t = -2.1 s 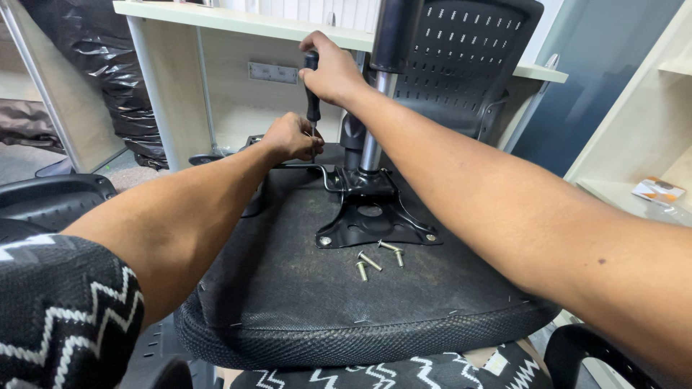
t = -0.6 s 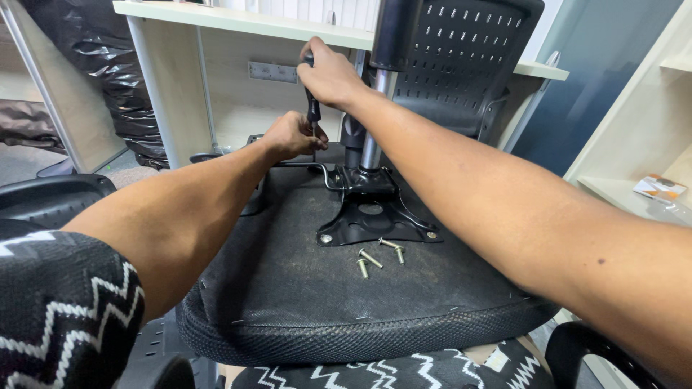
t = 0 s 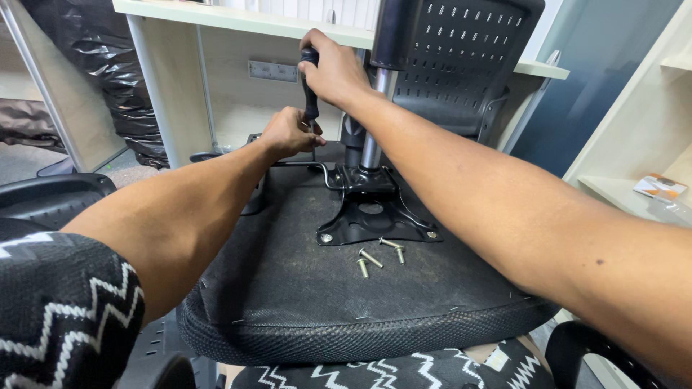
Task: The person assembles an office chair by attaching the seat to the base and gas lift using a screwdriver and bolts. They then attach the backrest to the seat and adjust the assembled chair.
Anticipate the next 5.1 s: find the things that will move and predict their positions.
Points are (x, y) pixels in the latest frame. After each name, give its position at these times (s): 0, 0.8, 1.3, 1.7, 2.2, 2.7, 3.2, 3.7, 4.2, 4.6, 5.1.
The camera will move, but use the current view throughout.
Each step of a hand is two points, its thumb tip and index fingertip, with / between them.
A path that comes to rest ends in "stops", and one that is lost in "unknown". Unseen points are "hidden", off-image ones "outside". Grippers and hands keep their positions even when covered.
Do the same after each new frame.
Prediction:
black-handled screwdriver: (311, 104) (316, 110) (316, 108) (314, 83) (315, 100) (308, 98) (310, 103) stops
left hand: (322, 141)/(316, 137) (316, 139)/(315, 136) (320, 140)/(315, 131) (320, 135)/(315, 120) (294, 146)/(303, 135) (308, 156)/(315, 148) (320, 145)/(316, 147) stops
right hand: (300, 69)/(308, 48) (293, 70)/(323, 73) (300, 70)/(321, 55) (299, 46)/(323, 35) (296, 88)/(323, 60) (285, 74)/(304, 37) (291, 76)/(311, 47) (292, 79)/(313, 53) (295, 74)/(313, 54) (303, 67)/(316, 54) (303, 67)/(315, 54)

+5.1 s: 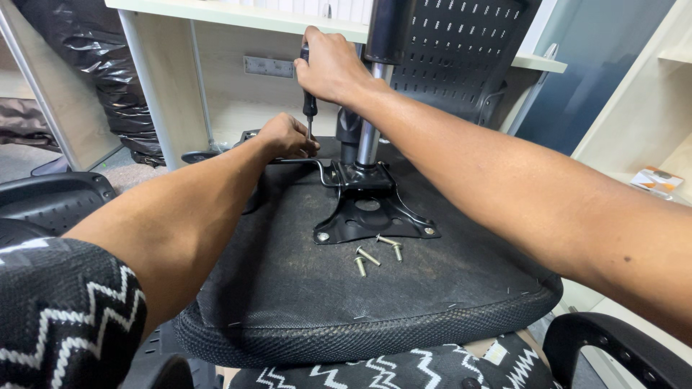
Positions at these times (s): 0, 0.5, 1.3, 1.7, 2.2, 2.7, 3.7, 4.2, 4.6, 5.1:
black-handled screwdriver: (309, 102) (309, 102) (306, 104) (308, 103) (309, 104) (308, 102) (306, 106) (308, 108) (304, 97) (373, 137)
left hand: (317, 146)/(315, 147) (316, 147)/(313, 149) (311, 152)/(312, 147) (314, 145)/(313, 143) (316, 149)/(317, 145) (316, 151)/(318, 146) (316, 149)/(316, 149) (313, 151)/(311, 142) (303, 155)/(298, 150) (300, 155)/(300, 150)
right hand: (301, 63)/(312, 49) (300, 62)/(312, 50) (296, 65)/(295, 48) (289, 66)/(309, 53) (282, 68)/(307, 58) (281, 68)/(307, 60) (279, 71)/(306, 67) (285, 73)/(313, 64) (283, 65)/(305, 47) (391, 123)/(413, 124)

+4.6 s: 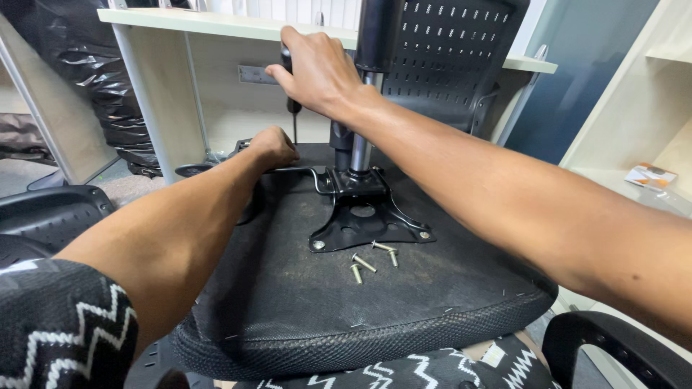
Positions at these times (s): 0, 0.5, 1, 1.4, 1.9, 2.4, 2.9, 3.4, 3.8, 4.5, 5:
black-handled screwdriver: (293, 102) (362, 140) (418, 167) (432, 172) (438, 176) (433, 202) (383, 191) (307, 206) (299, 200) (290, 202) (289, 203)
left hand: (296, 159)/(291, 154) (293, 159)/(293, 154) (284, 136)/(293, 132) (304, 145)/(305, 133) (362, 184)/(354, 172) (360, 184)/(361, 187) (344, 161)/(354, 155) (293, 143)/(307, 153) (275, 140)/(289, 144) (266, 147)/(275, 149) (263, 153)/(272, 153)
right hand: (270, 71)/(292, 52) (379, 126)/(401, 125) (464, 176)/(467, 176) (481, 182)/(482, 185) (485, 188)/(485, 194) (478, 193)/(475, 200) (422, 202)/(412, 200) (375, 258)/(392, 241) (354, 277)/(361, 262) (369, 273)/(368, 268) (365, 264)/(363, 261)

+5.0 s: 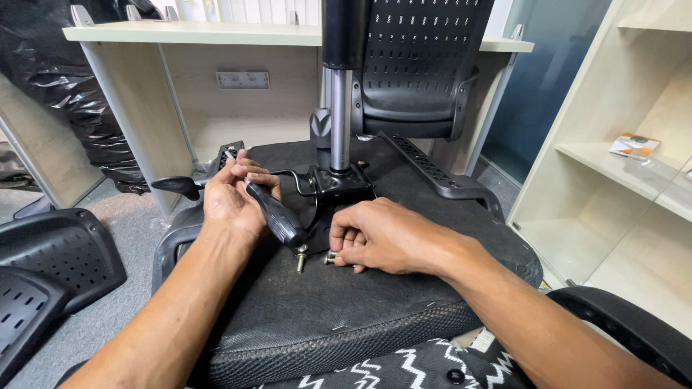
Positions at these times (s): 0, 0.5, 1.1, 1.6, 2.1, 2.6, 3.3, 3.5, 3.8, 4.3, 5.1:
black-handled screwdriver: (266, 203) (263, 200) (262, 198) (268, 204) (270, 208) (283, 215) (294, 223) (294, 223) (282, 222) (273, 221) (261, 213)
silver bolt: (301, 261) (301, 261) (328, 266) (325, 267) (327, 254) (333, 191) (303, 206) (300, 204) hidden hidden hidden
silver bolt: (332, 258) (311, 253) hidden hidden hidden hidden hidden hidden hidden hidden hidden
left hand: (232, 153)/(240, 153) (227, 154)/(236, 152) (229, 154)/(236, 150) (232, 153)/(243, 154) (250, 151)/(259, 146) (271, 174)/(315, 150) (286, 191)/(309, 185) (282, 190)/(300, 176) (265, 174)/(268, 183) (270, 159)/(276, 167) (298, 167)/(312, 179)
right hand: (345, 257)/(343, 255) (319, 259)/(306, 242) (330, 269)/(327, 258) (330, 266)/(323, 262) (338, 259)/(326, 249) (338, 194)/(332, 185) (300, 187)/(300, 179) (317, 167)/(312, 162) (348, 171)/(356, 158) (304, 190)/(350, 159) (323, 181)/(342, 180)

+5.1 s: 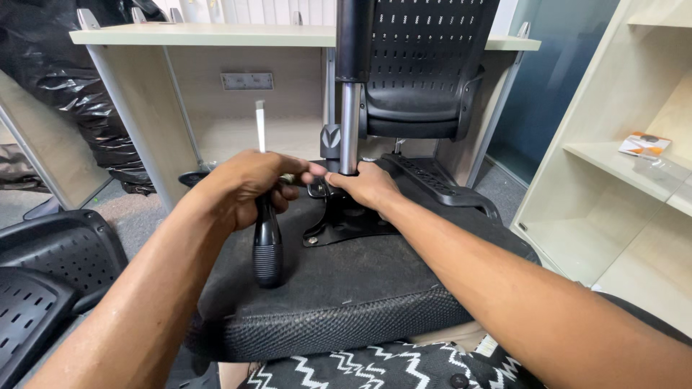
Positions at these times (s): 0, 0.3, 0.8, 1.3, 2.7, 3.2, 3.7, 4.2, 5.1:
black-handled screwdriver: (266, 211) (329, 181) (284, 245) (281, 254) (285, 248) (282, 248) (282, 248) (279, 231) (283, 210)
left hand: (302, 165)/(316, 176) (354, 202)/(318, 210) (362, 240)/(332, 235) (350, 244)/(334, 230) (354, 246)/(324, 244) (347, 245)/(332, 235) (342, 242)/(339, 226) (336, 226)/(324, 201) (330, 204)/(314, 194)
right hand: (326, 179)/(346, 179) (330, 179)/(346, 179) (331, 179)/(345, 183) (329, 178)/(346, 181) (328, 175)/(338, 179) (335, 178)/(342, 179) (421, 187)/(446, 169) (424, 192)/(453, 192) (443, 192)/(451, 193)

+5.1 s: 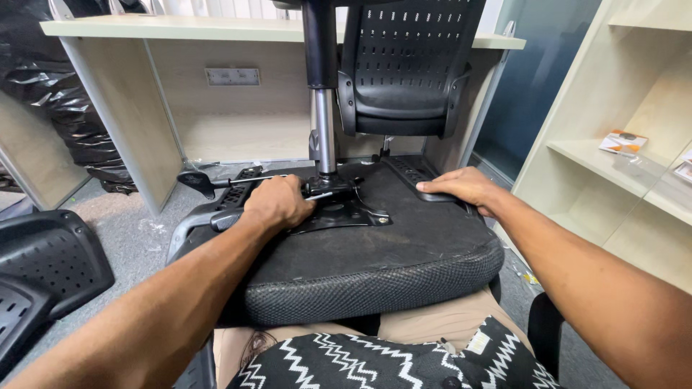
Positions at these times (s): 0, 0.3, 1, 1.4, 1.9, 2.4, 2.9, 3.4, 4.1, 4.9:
black-handled screwdriver: (265, 209) (267, 208) (297, 193) (298, 191) (296, 187) (292, 180) (291, 180) (285, 183) (291, 171) (262, 167)
black office chair seat with gas lift and base: (335, 219) (333, 216) (330, 213) (327, 208) (324, 202) (320, 193) (322, 191) (314, 194) (304, 191) (308, 194)
left hand: (312, 202)/(297, 192) (311, 201)/(295, 193) (309, 197)/(290, 190) (304, 196)/(287, 197) (299, 194)/(288, 182) (292, 191)/(282, 179) (292, 189)/(283, 178) (292, 191)/(282, 182) (336, 192)/(299, 170) (289, 219)/(280, 188)
right hand: (422, 189)/(431, 191) (432, 191)/(443, 207) (428, 189)/(437, 205) (421, 183)/(433, 201) (419, 180)/(427, 195) (439, 186)/(434, 197) (435, 220)/(443, 175) (357, 242)/(328, 187) (353, 215)/(330, 188) (353, 203)/(332, 180)

